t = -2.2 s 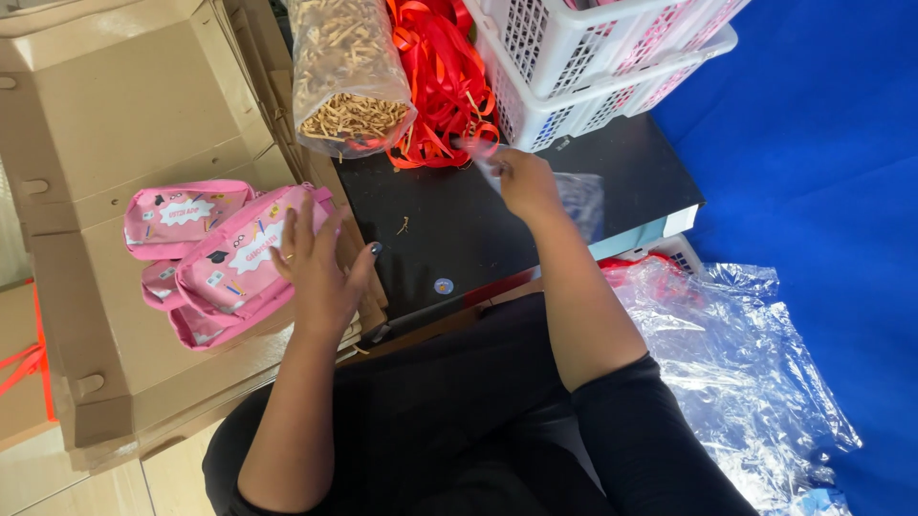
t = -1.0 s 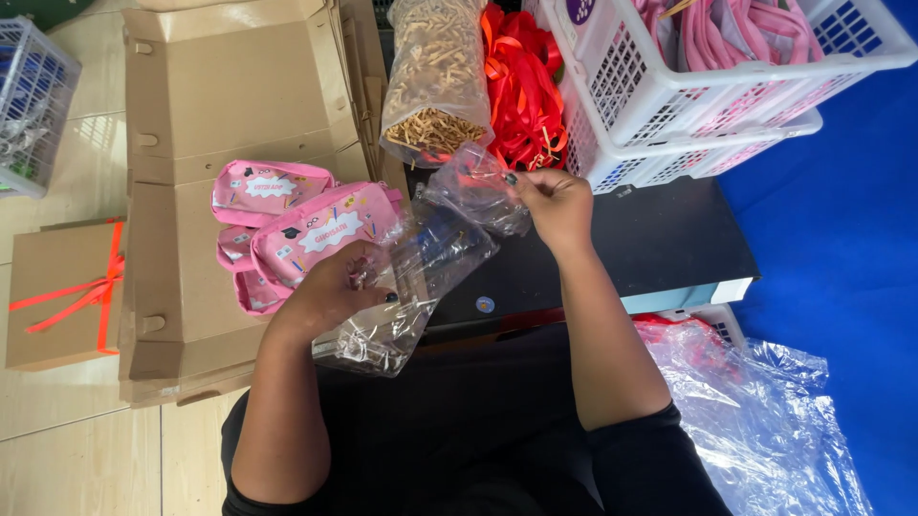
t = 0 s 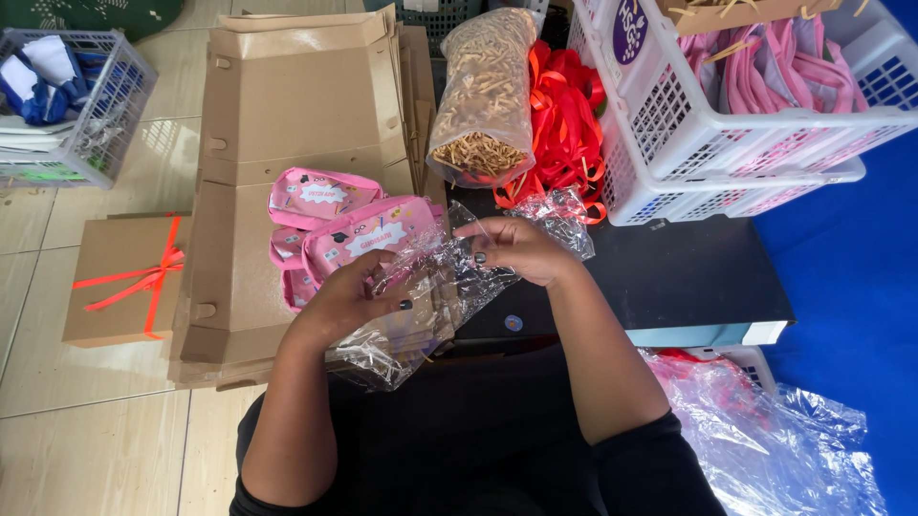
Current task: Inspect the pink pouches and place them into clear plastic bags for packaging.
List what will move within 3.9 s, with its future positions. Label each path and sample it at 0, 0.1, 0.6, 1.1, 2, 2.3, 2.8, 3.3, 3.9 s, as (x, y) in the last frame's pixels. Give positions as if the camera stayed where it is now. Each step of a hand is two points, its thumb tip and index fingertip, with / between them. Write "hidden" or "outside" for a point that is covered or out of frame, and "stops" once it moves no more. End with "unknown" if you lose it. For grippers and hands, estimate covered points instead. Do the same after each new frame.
pink printed pouch: (373, 239) (373, 239) (373, 239) (373, 239) (373, 239) (373, 239) (373, 239) (376, 243) (443, 193)
clear plastic bag: (419, 298) (420, 296) (403, 280) (402, 282) (352, 194) (342, 233) (308, 209) (274, 199) (286, 198)
left hand: (400, 303)/(395, 261) (393, 307)/(393, 264) (371, 275)/(372, 243) (383, 275)/(386, 246) (396, 272)/(366, 225) (387, 240)/(384, 229) (363, 237)/(351, 226) (324, 215)/(314, 219) (340, 213)/(330, 216)
right hand: (474, 260)/(459, 234) (475, 258)/(467, 243) (468, 240)/(462, 211) (468, 232)/(466, 198) (467, 197)/(479, 186) (415, 245)/(431, 209) (421, 224)/(443, 180) (423, 235)/(440, 212) (502, 184)/(511, 162)

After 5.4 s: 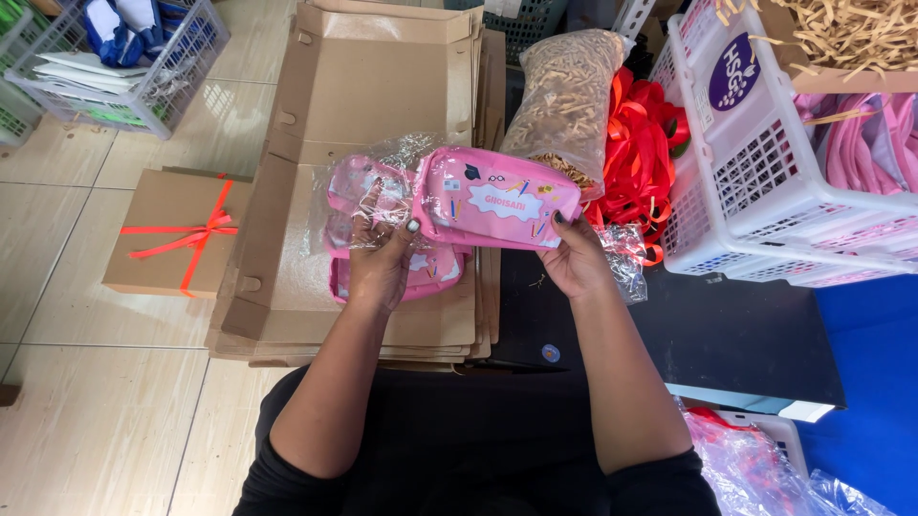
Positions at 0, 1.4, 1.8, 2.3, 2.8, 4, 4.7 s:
pink printed pouch: (499, 201) (482, 208) (431, 211) (416, 223) (435, 212) (441, 207) (454, 208)
clear plastic bag: (376, 192) (369, 205) (374, 208) (425, 229) (439, 216) (443, 212) (455, 213)
left hand: (408, 227)/(379, 200) (457, 253)/(416, 208) (446, 247)/(450, 247) (486, 273)/(478, 273) (478, 266)/(415, 219) (434, 244)/(436, 246) (437, 246)/(427, 257)
right hand: (555, 215)/(556, 195) (538, 218)/(550, 201) (526, 227)/(517, 208) (491, 249)/(491, 225) (496, 242)/(487, 237) (493, 233)/(487, 236) (492, 239)/(491, 249)

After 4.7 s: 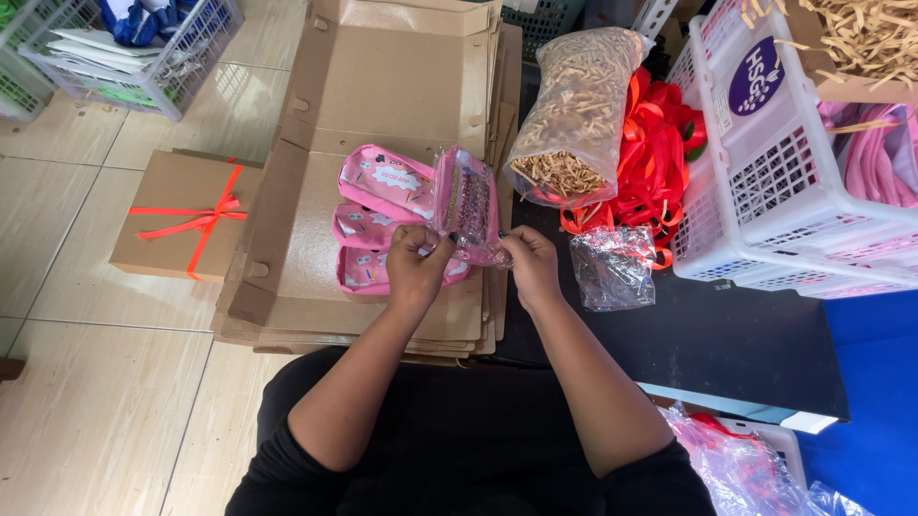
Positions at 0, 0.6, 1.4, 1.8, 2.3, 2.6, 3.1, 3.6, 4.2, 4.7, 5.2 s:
pink printed pouch: (468, 204) (465, 201) (492, 177) (443, 225) (426, 257) (425, 265) (424, 259) (425, 260) (434, 266) (538, 211) (473, 165)
clear plastic bag: (468, 209) (465, 205) (492, 177) (443, 225) (426, 257) (425, 265) (424, 259) (425, 260) (434, 266) (538, 211) (473, 165)
left hand: (449, 241)/(438, 252) (449, 247)/(435, 221) (423, 222)/(381, 183) (389, 229)/(364, 210) (380, 280)/(353, 253) (419, 250)/(397, 207) (437, 265)/(420, 222) (437, 265)/(422, 222) (396, 277)/(365, 248) (393, 243)/(382, 227) (400, 226)/(395, 214)
right hand: (504, 237)/(502, 247) (492, 255)/(509, 261) (520, 226)/(537, 213) (504, 232)/(514, 222) (479, 241)/(495, 221) (456, 262)/(467, 213) (444, 270)/(452, 220) (445, 267)/(451, 220) (490, 241)/(490, 239) (599, 227)/(582, 233) (529, 196)/(540, 207)

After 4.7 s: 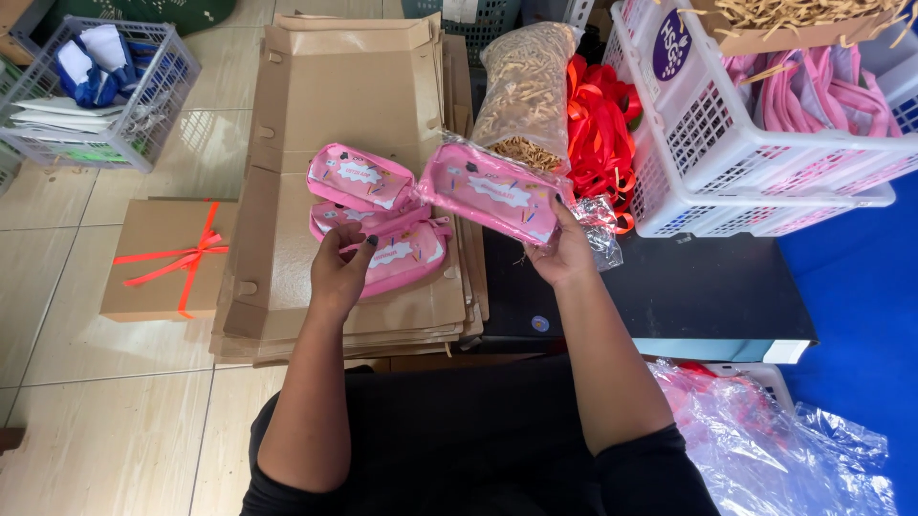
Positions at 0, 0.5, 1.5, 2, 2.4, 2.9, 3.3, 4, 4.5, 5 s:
pink printed pouch: (496, 192) (434, 145) stops
clear plastic bag: (496, 192) (434, 145) stops
clear plastic bag: (598, 236) (598, 236) (520, 264) (472, 222) (464, 218) (459, 220) (457, 216) (453, 225) (443, 197) (434, 176)
left hand: (369, 240)/(358, 229) (374, 225)/(368, 216) (425, 245)/(420, 229) (436, 229)/(431, 205) (407, 218)/(419, 191) (406, 228)/(411, 205) (403, 218)/(412, 204) (403, 220)/(411, 211) (408, 217)/(413, 201) (353, 217)/(354, 206)
right hand: (552, 198)/(540, 207) (489, 183)/(503, 194) (530, 244)/(518, 228) (505, 203)/(497, 188) (504, 200)/(493, 169) (492, 206)/(484, 184) (502, 197)/(492, 187) (502, 198)/(501, 206) (436, 248)/(454, 210) (512, 195)/(517, 197)

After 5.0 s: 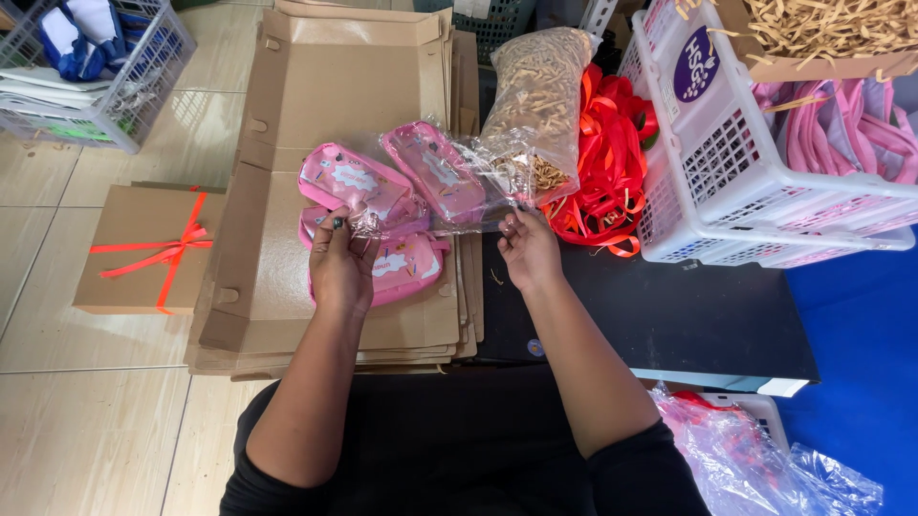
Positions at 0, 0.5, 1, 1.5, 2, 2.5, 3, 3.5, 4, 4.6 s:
pink printed pouch: (382, 269) (382, 269) (382, 269) (387, 269) (407, 308) (464, 261) (476, 219) (476, 208) (455, 207) (417, 212)
clear plastic bag: (433, 189) (442, 178) (450, 211) (329, 173) (289, 167) (302, 184) (304, 188) (329, 194) (337, 189) (346, 193)
left hand: (342, 225)/(345, 213) (336, 232)/(335, 220) (431, 261)/(409, 203) (324, 219)/(338, 217) (322, 211)/(336, 220) (352, 213)/(356, 207) (358, 213)/(354, 207) (389, 219)/(377, 207) (403, 226)/(386, 203) (409, 232)/(404, 212)
right hand: (515, 210)/(520, 212) (539, 201)/(544, 202) (534, 208)/(531, 195) (437, 264)/(451, 244) (457, 277)/(462, 254) (515, 244)/(506, 229) (519, 213)/(526, 208) (517, 210)/(524, 206) (513, 211)/(500, 213) (485, 237)/(479, 230)

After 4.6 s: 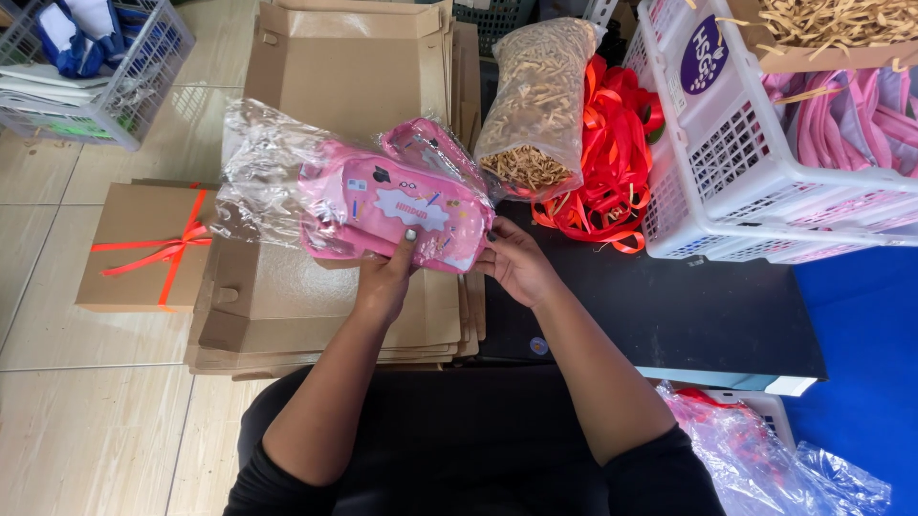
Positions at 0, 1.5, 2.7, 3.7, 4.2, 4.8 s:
pink printed pouch: (416, 212) (425, 189) (427, 185) (429, 188) (424, 196) (432, 200)
clear plastic bag: (344, 193) (424, 201) (426, 193) (428, 191) (423, 197) (432, 200)
left hand: (408, 232)/(403, 211) (408, 237)/(397, 221) (418, 267)/(426, 256) (441, 290)/(400, 211) (421, 243)/(424, 246) (411, 246)/(399, 246)
right hand: (487, 237)/(480, 229) (456, 292)/(455, 220) (473, 234)/(465, 228) (473, 233)/(466, 230) (460, 234)/(453, 236) (447, 243)/(472, 240)

